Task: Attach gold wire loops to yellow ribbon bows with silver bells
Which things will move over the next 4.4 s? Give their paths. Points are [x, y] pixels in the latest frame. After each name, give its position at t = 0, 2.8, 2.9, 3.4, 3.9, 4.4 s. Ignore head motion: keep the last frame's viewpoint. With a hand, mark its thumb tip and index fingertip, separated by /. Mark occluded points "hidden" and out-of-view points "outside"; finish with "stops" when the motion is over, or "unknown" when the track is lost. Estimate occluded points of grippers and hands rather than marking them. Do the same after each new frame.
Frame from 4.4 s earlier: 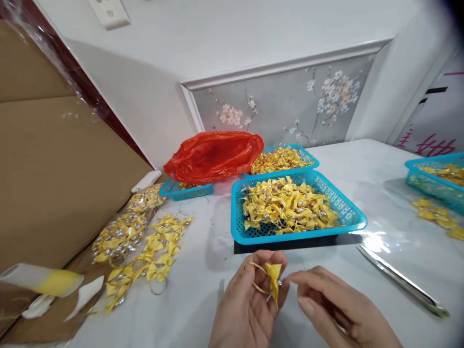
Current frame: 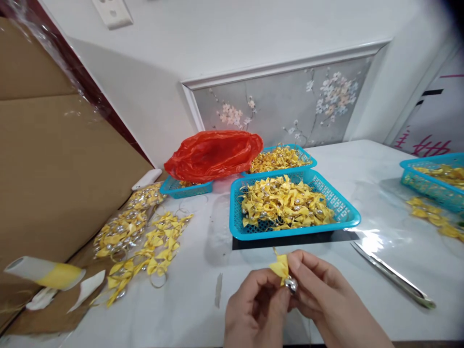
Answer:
yellow ribbon bow with silver bell and gold wire loop: [283, 272] [286, 284] [285, 281] [288, 291] [287, 290] [289, 294]
right hand: [288, 254]/[289, 279] [288, 275]/[295, 307] [287, 274]/[294, 305] [287, 270]/[296, 303] [289, 274]/[296, 302] [300, 287]/[309, 320]

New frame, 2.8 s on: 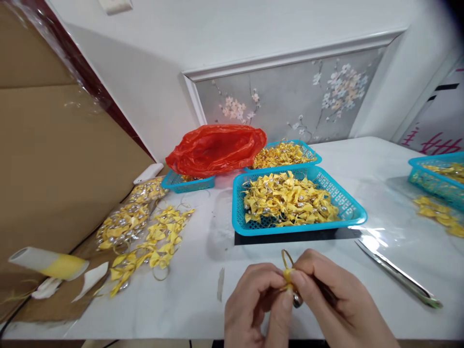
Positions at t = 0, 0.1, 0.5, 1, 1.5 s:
yellow ribbon bow with silver bell and gold wire loop: [290, 279] [288, 277] [291, 287] [291, 286] [293, 290]
right hand: [292, 271]/[299, 303] [291, 270]/[298, 301] [291, 266]/[299, 299] [292, 270]/[299, 298] [304, 283]/[313, 316]

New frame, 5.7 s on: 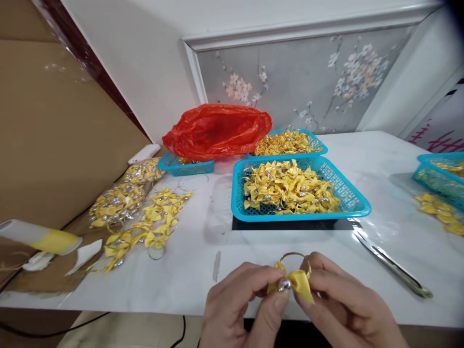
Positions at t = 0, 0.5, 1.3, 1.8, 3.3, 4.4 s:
yellow ribbon bow with silver bell and gold wire loop: [291, 280] [294, 271] [295, 272] [298, 280] [300, 286] [301, 287]
left hand: [284, 290]/[295, 282] [284, 278]/[291, 273] [279, 261]/[291, 276] [283, 272]/[293, 285] [287, 274]/[294, 298] [289, 277]/[295, 299]
right hand: [297, 288]/[298, 314] [296, 284]/[300, 314] [303, 287]/[306, 313] [298, 294]/[293, 314] [299, 295]/[306, 318] [295, 305]/[293, 310]

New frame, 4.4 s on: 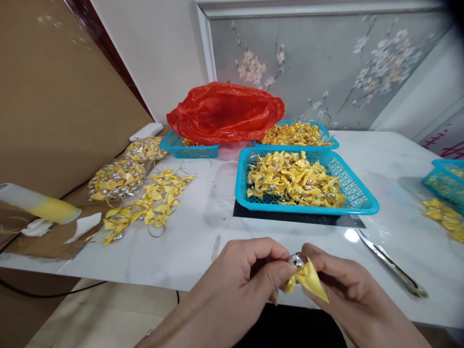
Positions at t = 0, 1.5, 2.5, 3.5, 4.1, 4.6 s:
yellow ribbon bow with silver bell and gold wire loop: [302, 274] [298, 263] [299, 272] [290, 270] [285, 268] [279, 262]
left hand: [291, 263]/[295, 285] [287, 253]/[290, 266] [277, 247]/[281, 265] [294, 272]/[274, 277] [284, 254]/[279, 273] [279, 253]/[277, 270]
right hand: [294, 290]/[291, 295] [303, 264]/[304, 292] [299, 267]/[300, 291] [288, 244]/[294, 271] [305, 252]/[299, 259] [290, 277]/[276, 278]

